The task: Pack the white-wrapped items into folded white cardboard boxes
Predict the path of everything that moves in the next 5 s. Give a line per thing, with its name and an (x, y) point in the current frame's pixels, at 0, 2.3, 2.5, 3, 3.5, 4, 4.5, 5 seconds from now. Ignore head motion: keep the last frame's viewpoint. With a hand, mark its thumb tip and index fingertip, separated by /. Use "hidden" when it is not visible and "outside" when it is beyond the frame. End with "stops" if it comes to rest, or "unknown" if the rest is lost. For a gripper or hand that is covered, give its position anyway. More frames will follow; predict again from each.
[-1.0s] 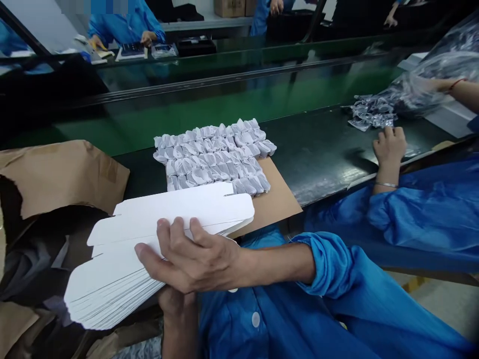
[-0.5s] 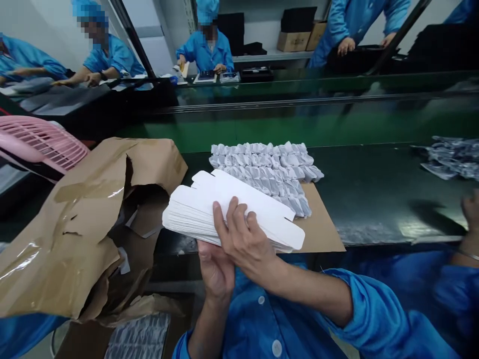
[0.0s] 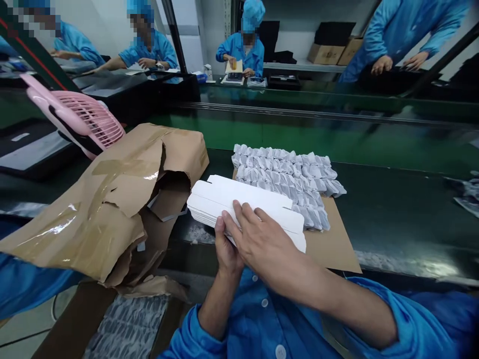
stack of flat white box blanks: (243, 211) (214, 180) (226, 176) stops
white cardboard box: hidden hidden (215, 167) (241, 206) (287, 273) (294, 279) (291, 327) (313, 340)
left hand: (220, 216)/(232, 206) (211, 167)/(211, 165) (206, 180)/(198, 168) (235, 201)/(224, 186) (273, 260)/(276, 258) (272, 271)/(279, 268) (268, 326)/(270, 319) (285, 328)/(290, 339)

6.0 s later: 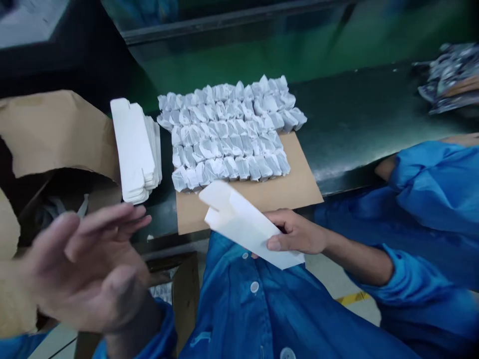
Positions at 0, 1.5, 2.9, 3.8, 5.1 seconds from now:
white cardboard box: (249, 226) (225, 247) (223, 225) (220, 218) (217, 219)
small white-wrapped item: (284, 164) (284, 164) (284, 163) (297, 164) (253, 196)
left hand: (157, 261)/(123, 203) (235, 226)/(210, 194) (225, 230)/(227, 204) (229, 222)/(216, 191) (226, 215)/(218, 193)
right hand: (265, 252)/(247, 242) (224, 209)/(223, 205) (284, 175)/(279, 154) (296, 141)/(302, 147) (247, 191)/(249, 186)

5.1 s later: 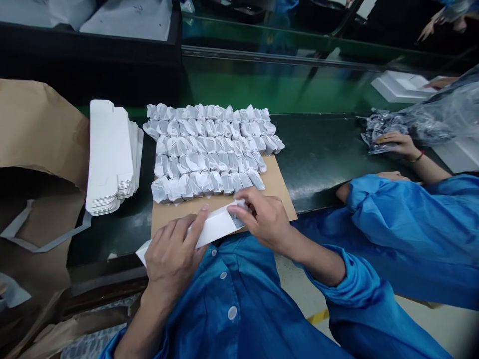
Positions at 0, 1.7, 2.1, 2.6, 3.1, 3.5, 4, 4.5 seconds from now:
white cardboard box: (198, 234) (328, 164) (329, 169) (329, 169) (329, 169) hidden hidden hidden
white cardboard box: (107, 152) (105, 145) (87, 137) (201, 223) (221, 215) (206, 208) (185, 207) (197, 215)
left hand: (208, 231)/(203, 207) (117, 153)/(87, 147) (86, 147)/(73, 148) (156, 218)/(158, 212) (180, 222)/(190, 204) (149, 210)/(149, 195) (211, 206)/(127, 175) (210, 222)/(198, 200)
right hand: (233, 207)/(235, 202) (336, 127)/(334, 114) (226, 158)/(218, 149) (211, 228)/(188, 202) (221, 229)/(200, 198) (240, 202)/(232, 182) (205, 247)/(212, 184) (232, 189)/(221, 182)

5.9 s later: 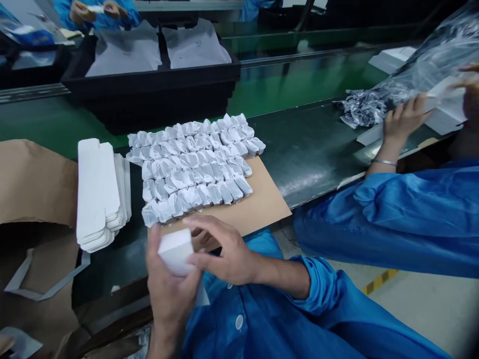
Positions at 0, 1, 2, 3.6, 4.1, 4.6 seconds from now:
white cardboard box: (180, 259) (188, 244) (187, 244) hidden (276, 173) (276, 173)
white cardboard box: (97, 188) (97, 188) (97, 188) (97, 188) (41, 187) (187, 249)
small white-wrapped item: (244, 185) (258, 182) (227, 216) hidden hidden hidden
left hand: (197, 247)/(146, 226) (191, 252)/(179, 230) (200, 246)/(183, 231) (124, 211)/(76, 201) (36, 212)/(34, 210) (145, 258)/(145, 250)
right hand: (187, 267)/(185, 224) (263, 188)/(257, 187) (240, 229)/(235, 217) unknown

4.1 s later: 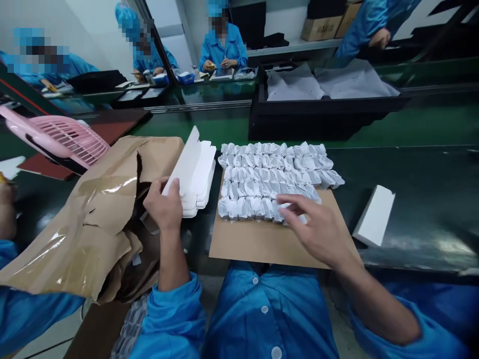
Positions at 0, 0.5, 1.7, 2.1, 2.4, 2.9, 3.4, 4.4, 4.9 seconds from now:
white cardboard box: (183, 167) (255, 248) (275, 265) (276, 269) (260, 256) (254, 244) (263, 258) (264, 275) (267, 277)
left hand: (177, 180)/(173, 178) (225, 238)/(222, 232) (239, 258)/(239, 259) (239, 262)/(246, 263) (226, 243)/(226, 233) (271, 255)/(236, 212) (270, 258)/(259, 235) (268, 264)/(260, 235) (272, 266)/(262, 234)
right hand: (279, 208)/(273, 195) (280, 249)/(264, 234) (278, 272)/(269, 248) (278, 276)/(267, 254) (291, 261)/(283, 241) (269, 260)/(271, 217) (284, 211)/(277, 225) (268, 260)/(263, 245) (267, 259)/(255, 250)

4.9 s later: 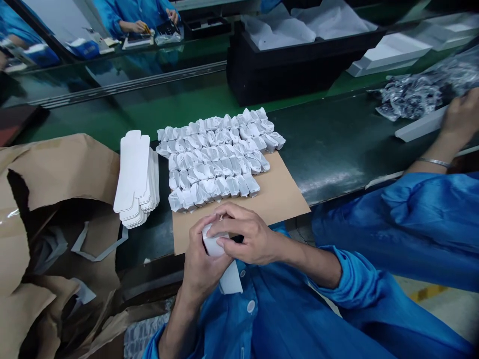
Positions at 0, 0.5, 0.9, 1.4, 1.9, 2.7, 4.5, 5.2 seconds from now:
white cardboard box: (222, 255) (217, 224) (215, 234) (211, 228) (205, 228) (203, 240) (326, 169) (297, 163)
flat white box blank: (132, 173) (132, 173) (132, 173) (132, 173) (132, 173) (132, 173) (127, 172) (98, 152)
small white-wrapped item: (252, 183) (252, 183) (254, 181) (273, 182) (268, 181) (238, 221) hidden hidden
left hand: (231, 240)/(212, 215) (218, 241)/(205, 209) (210, 240)/(208, 222) (210, 238)/(202, 216) (209, 238)/(196, 214) (212, 240)/(203, 218) (142, 192)/(116, 182) (106, 188)/(98, 192)
right hand: (219, 238)/(204, 235) (237, 249)/(225, 231) (252, 189)/(249, 171) (283, 187)/(269, 181) (266, 184)/(266, 175) (254, 222)/(232, 219) (320, 128)/(318, 119) (206, 183)/(200, 169)

